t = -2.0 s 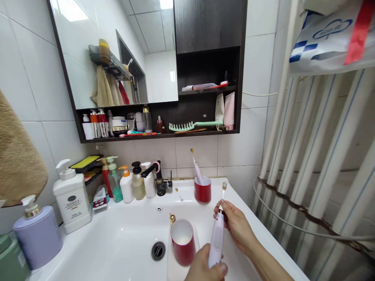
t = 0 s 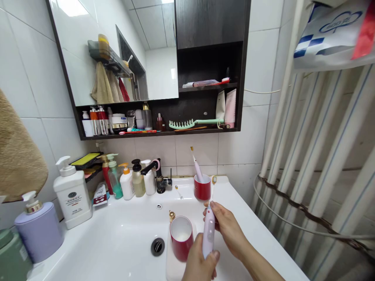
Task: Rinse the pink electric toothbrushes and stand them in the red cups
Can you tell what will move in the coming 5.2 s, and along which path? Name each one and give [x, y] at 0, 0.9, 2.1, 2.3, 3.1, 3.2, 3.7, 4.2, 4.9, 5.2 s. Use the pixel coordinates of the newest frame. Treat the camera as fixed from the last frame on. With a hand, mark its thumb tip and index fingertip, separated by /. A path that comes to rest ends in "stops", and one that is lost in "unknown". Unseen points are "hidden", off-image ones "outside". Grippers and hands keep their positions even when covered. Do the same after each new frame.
pink electric toothbrush with cartoon print: [209, 237] [182, 219] [222, 173] stops
pink and blue electric toothbrush: [199, 173] [199, 173] [203, 170] [203, 174] [200, 224] [199, 237] [207, 248] stops
red cup with gold ornament: [182, 238] [185, 244] [222, 190] stops
red cup with gold ornament: [202, 187] [202, 187] [206, 187] [204, 193] [190, 236] [188, 229] stops
white toothbrush head: [213, 188] [179, 188] [221, 153] stops
white toothbrush head with yellow bristles: [193, 153] [193, 153] [197, 151] [198, 154] [207, 169] [204, 178] [210, 192] [213, 194] [216, 192] [218, 192]
left hand: [215, 250]/[214, 244] [182, 252]/[187, 243] [209, 187]/[210, 184] [202, 195]/[206, 193] [183, 236]/[191, 227] [189, 225]/[193, 221] [199, 230]/[208, 243] stops
right hand: [212, 203]/[204, 206] [180, 213]/[178, 212] [223, 175]/[220, 173] [224, 173]/[225, 166] [200, 198]/[199, 193] [199, 207]/[197, 203] [210, 202]/[203, 202] [211, 202]/[207, 206] [213, 200]/[210, 204] [215, 199]/[212, 202]

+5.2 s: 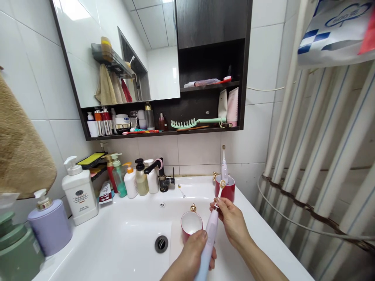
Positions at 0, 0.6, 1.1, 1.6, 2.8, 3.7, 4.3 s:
pink and blue electric toothbrush: [209, 246] [194, 228] [189, 223] [210, 245] [210, 245] [208, 242] [206, 242]
white toothbrush head: [182, 191] [182, 191] [178, 191] [221, 196] [216, 194] [214, 192] [213, 192]
white toothbrush head with yellow bristles: [221, 191] [187, 186] [185, 188] stops
left hand: [205, 229]/[211, 243] [187, 214]/[199, 228] [184, 212]/[195, 224] [205, 233]/[214, 246] [203, 229]/[214, 246] [204, 229]/[209, 242] [203, 229]/[208, 241]
right hand: [217, 198]/[214, 201] [188, 189]/[188, 190] [178, 190]/[179, 188] [218, 197]/[220, 203] [213, 198]/[214, 207] [211, 199]/[212, 209] [210, 200]/[210, 210]

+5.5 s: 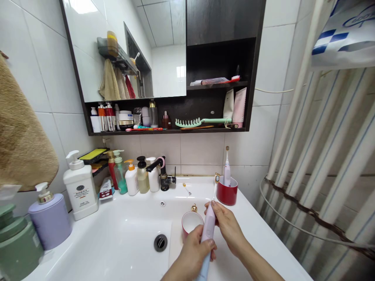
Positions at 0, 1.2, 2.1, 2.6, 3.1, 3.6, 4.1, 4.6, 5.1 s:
pink electric toothbrush with cartoon print: [227, 176] [227, 176] [227, 176] [227, 176] [228, 172] [234, 196] [189, 220] [188, 237] [209, 255]
pink and blue electric toothbrush: [207, 240] [201, 191] [207, 171] stops
red cup with gold ornament: [227, 190] [227, 190] [227, 190] [227, 190] [229, 188] [235, 218] [191, 247] [186, 235] [187, 225]
red cup with gold ornament: [192, 226] [204, 211] [208, 187] stops
white toothbrush head: [227, 154] [227, 154] [227, 154] [227, 154] [228, 153] [230, 164] [183, 184] [170, 180] [205, 199]
white toothbrush head: [214, 190] [201, 166] [207, 152] stops
left hand: [217, 240]/[214, 234] [202, 211]/[207, 213] [207, 185]/[199, 171] [207, 183]/[204, 174] [190, 196]/[204, 226] [199, 228]/[200, 239] [190, 206]/[190, 203] [178, 204]/[179, 199] [215, 229]/[216, 229]
right hand: [213, 203]/[204, 207] [210, 201]/[208, 190] [218, 189]/[220, 176] [221, 184]/[211, 172] [217, 183]/[219, 189] [236, 213]/[239, 219] [194, 242]/[194, 248] [196, 234]/[188, 230] [208, 211]/[205, 218]

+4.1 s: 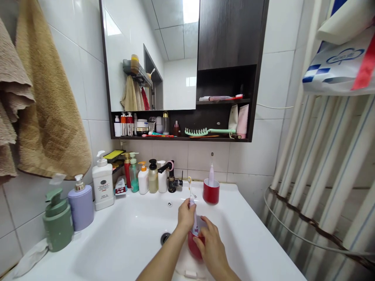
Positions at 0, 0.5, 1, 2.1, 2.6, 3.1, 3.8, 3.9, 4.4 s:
pink electric toothbrush with cartoon print: [194, 219] [193, 231] [213, 247] [209, 250] [211, 255] [214, 260] [213, 250] [211, 244] [198, 226]
red cup with gold ornament: [196, 242] [192, 232] [193, 224] stops
white toothbrush head: [190, 187] [179, 181] [211, 200] [220, 201] [225, 202] [230, 203] [226, 199] [223, 194] [193, 192]
left hand: [196, 204]/[196, 202] [187, 200]/[187, 196] [217, 223]/[219, 225] [212, 228]/[217, 242] unknown
right hand: [199, 236]/[199, 241] [200, 231]/[194, 227] [212, 208]/[209, 214] [217, 208]/[217, 211] unknown

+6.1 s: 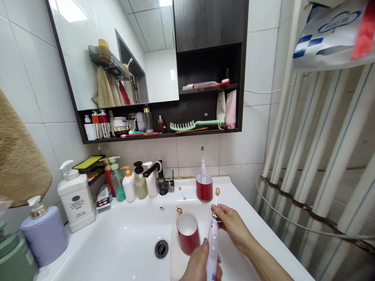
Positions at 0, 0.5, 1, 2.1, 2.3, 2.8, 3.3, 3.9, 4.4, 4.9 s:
pink electric toothbrush with cartoon print: [212, 251] [209, 248] [208, 250] [188, 217] [197, 212] [232, 183] [227, 176] stops
pink and blue electric toothbrush: [203, 173] [203, 173] [203, 173] [203, 173] [203, 173] [203, 173] [204, 172] [195, 213] [207, 238] [213, 246]
red cup with gold ornament: [188, 233] [188, 233] [188, 233] [189, 239] [203, 239] [235, 205] [230, 193] stops
red cup with gold ornament: [204, 188] [204, 188] [204, 188] [204, 188] [204, 188] [204, 188] [207, 189] [196, 239] [191, 232] [191, 232]
white toothbrush head: [202, 153] [202, 153] [202, 153] [202, 153] [202, 153] [202, 153] [203, 153] [199, 181] [205, 182] [220, 196]
white toothbrush head with yellow bristles: [217, 199] [212, 197] [211, 197] [186, 186] [196, 181] [231, 159] [226, 155] stops
left hand: [198, 234]/[217, 257] [195, 232]/[216, 254] [197, 232]/[215, 253] [187, 246]/[194, 238] [201, 246]/[207, 237] [236, 204]/[240, 203] [209, 189]/[210, 186] [193, 247]/[199, 246] [199, 223]/[209, 229] [210, 235]/[215, 248]
right hand: [213, 205]/[215, 216] [212, 206]/[208, 213] [209, 205]/[207, 217] [186, 212]/[184, 206] [200, 215]/[198, 206] [234, 186]/[228, 183] [231, 177]/[227, 174] [196, 206]/[194, 203] [207, 214]/[199, 213] [218, 203]/[212, 206]

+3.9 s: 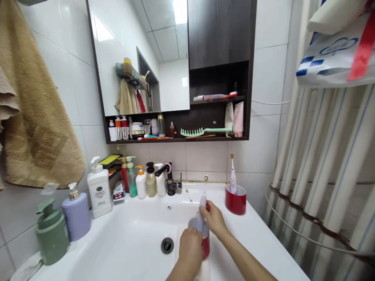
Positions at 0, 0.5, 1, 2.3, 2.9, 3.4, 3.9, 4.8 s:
pink and blue electric toothbrush: [201, 214] [211, 235] [216, 242] [217, 245] [214, 237] [199, 226] [203, 230] [219, 245]
red cup with gold ornament: [201, 238] [196, 232] stops
white toothbrush head: [189, 195] [189, 195] [189, 195] [189, 195] [189, 195] [189, 195] [202, 191] [229, 204]
white toothbrush head: [206, 184] [211, 185] [225, 198] [228, 201] [222, 204] [194, 193] stops
left hand: [198, 242]/[203, 243] [204, 219]/[214, 228] [214, 230]/[218, 244] [212, 230]/[217, 245] [207, 225]/[213, 239] [191, 212]/[202, 226] [196, 215]/[206, 229] [212, 231]/[222, 249]
right hand: [202, 206]/[200, 203] [212, 212]/[205, 212] [223, 204]/[217, 207] [224, 204]/[221, 207] [217, 198]/[215, 200] [195, 195]/[195, 197] [199, 194]/[198, 198] [223, 201]/[226, 208]

